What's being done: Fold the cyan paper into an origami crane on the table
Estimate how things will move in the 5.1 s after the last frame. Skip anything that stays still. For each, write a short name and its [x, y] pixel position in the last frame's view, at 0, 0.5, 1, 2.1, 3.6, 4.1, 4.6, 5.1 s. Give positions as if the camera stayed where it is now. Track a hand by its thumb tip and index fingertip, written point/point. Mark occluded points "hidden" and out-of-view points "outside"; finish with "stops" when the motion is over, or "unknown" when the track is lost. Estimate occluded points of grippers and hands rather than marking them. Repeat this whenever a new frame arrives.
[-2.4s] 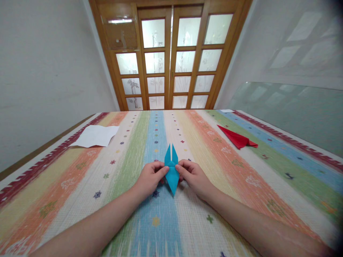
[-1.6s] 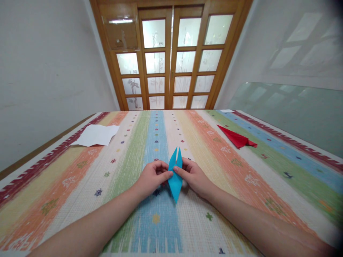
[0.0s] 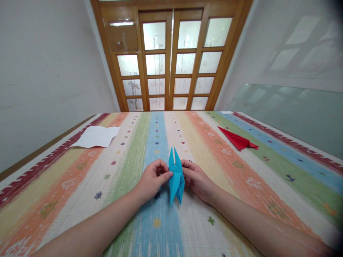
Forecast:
cyan origami crane: [176, 176] [175, 179] [180, 178] [185, 187] [186, 192] stops
left hand: [174, 173]/[166, 173] [177, 178]/[180, 172] [175, 170]/[173, 175] [171, 170]/[171, 168] [168, 175]/[170, 175] [169, 176]/[172, 177] stops
right hand: [178, 167]/[175, 169] [174, 173]/[170, 162] [178, 166]/[178, 163] [173, 173]/[171, 177] [172, 175]/[173, 178] [172, 176]/[171, 179] [172, 175]/[171, 179] [173, 172]/[173, 176]

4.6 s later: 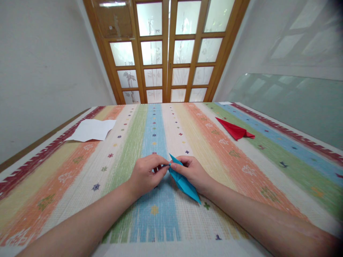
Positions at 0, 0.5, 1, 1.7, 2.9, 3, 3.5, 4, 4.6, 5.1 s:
cyan origami crane: [184, 182] [184, 182] [184, 181] [184, 181] [180, 167] [180, 168] [175, 164] [174, 167] [181, 176] [183, 189]
left hand: [167, 167]/[170, 166] [168, 167]/[172, 167] [171, 166]/[170, 166] [162, 153]/[167, 161] [171, 169]/[165, 171] [175, 174]/[173, 172] [172, 165]/[174, 165] [173, 164]/[174, 164] [167, 156]/[168, 164] [169, 164]/[169, 162]
right hand: [169, 165]/[169, 168] [171, 162]/[170, 166] [171, 160]/[172, 165] [171, 161]/[173, 165] [177, 156]/[181, 156] [176, 157]/[182, 158] [183, 157]/[172, 159] [175, 161]/[185, 143] [174, 155]/[176, 162] [168, 170]/[169, 174]

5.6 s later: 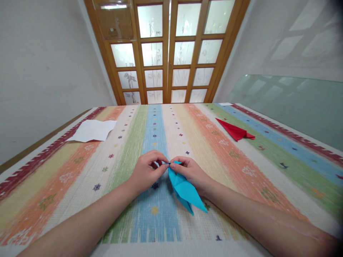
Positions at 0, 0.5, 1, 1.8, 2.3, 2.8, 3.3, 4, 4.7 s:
cyan origami crane: [183, 187] [183, 188] [183, 189] [184, 185] [174, 176] [178, 166] [162, 158] [171, 163] [170, 160]
left hand: [168, 165]/[169, 164] [166, 165]/[168, 165] [167, 166]/[169, 166] [170, 168]/[170, 166] [163, 154]/[162, 157] [171, 164]/[167, 175] [163, 153]/[165, 161] [171, 162]/[166, 171] [169, 160]/[164, 168]
right hand: [169, 164]/[170, 167] [168, 166]/[168, 168] [169, 166]/[168, 166] [171, 161]/[172, 164] [171, 164]/[167, 160] [179, 155]/[178, 154] [181, 153]/[177, 147] [178, 151]/[179, 147] [181, 148]/[182, 142]

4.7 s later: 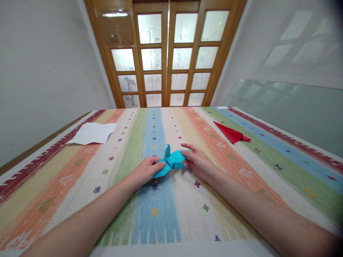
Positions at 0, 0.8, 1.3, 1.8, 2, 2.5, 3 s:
left hand: [169, 162]/[164, 171] [168, 161]/[164, 170] [166, 161]/[164, 160] [163, 155]/[158, 158] [162, 155]/[158, 157] [163, 156]/[159, 157] [154, 150]/[156, 149]
right hand: [180, 151]/[181, 145] [176, 155]/[176, 154] [175, 159]/[175, 162] [176, 158]/[176, 161] [176, 158]/[176, 161] [175, 159]/[174, 156] [178, 154]/[178, 154]

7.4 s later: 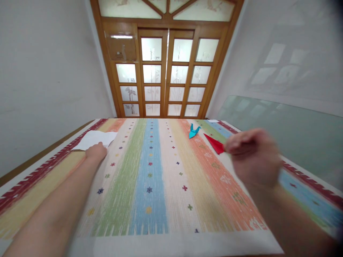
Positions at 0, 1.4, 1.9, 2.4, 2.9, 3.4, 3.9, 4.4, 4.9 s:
white creased paper sheet: [95, 141] [162, 176] [158, 171] [164, 166] [163, 169] [163, 181] [161, 182] [161, 185] [158, 189]
left hand: [105, 148]/[101, 147] [157, 184]/[162, 182] [139, 162]/[143, 162] [147, 163]/[148, 160] [146, 166]/[147, 163] [142, 167]/[141, 169] [147, 173]/[148, 173] [150, 180]/[154, 178] [153, 176]/[156, 167]

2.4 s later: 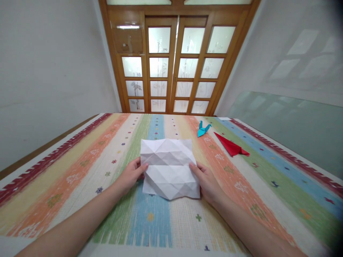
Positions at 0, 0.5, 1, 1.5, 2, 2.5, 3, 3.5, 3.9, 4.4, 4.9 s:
white creased paper sheet: [169, 168] [168, 172] [168, 186] [166, 187] [165, 189] [162, 195] [160, 195] [163, 194] [184, 163] [161, 185] [158, 193]
left hand: [150, 164]/[152, 160] [149, 167]/[150, 164] [145, 169]/[144, 170] [150, 175]/[151, 175] [153, 183]/[158, 181] [156, 179]/[161, 169] [158, 179]/[159, 171] [157, 178]/[159, 172] [150, 173]/[153, 168] [159, 175]/[162, 177] [160, 183]/[163, 179]
right hand: [190, 165]/[185, 165] [187, 169]/[184, 165] [187, 174]/[190, 176] [189, 169]/[185, 173] [180, 184]/[178, 164] [178, 181]/[178, 161] [175, 189]/[169, 176] [178, 177]/[177, 163] [195, 170]/[204, 155] [171, 236]/[161, 217] [180, 188]/[177, 169]

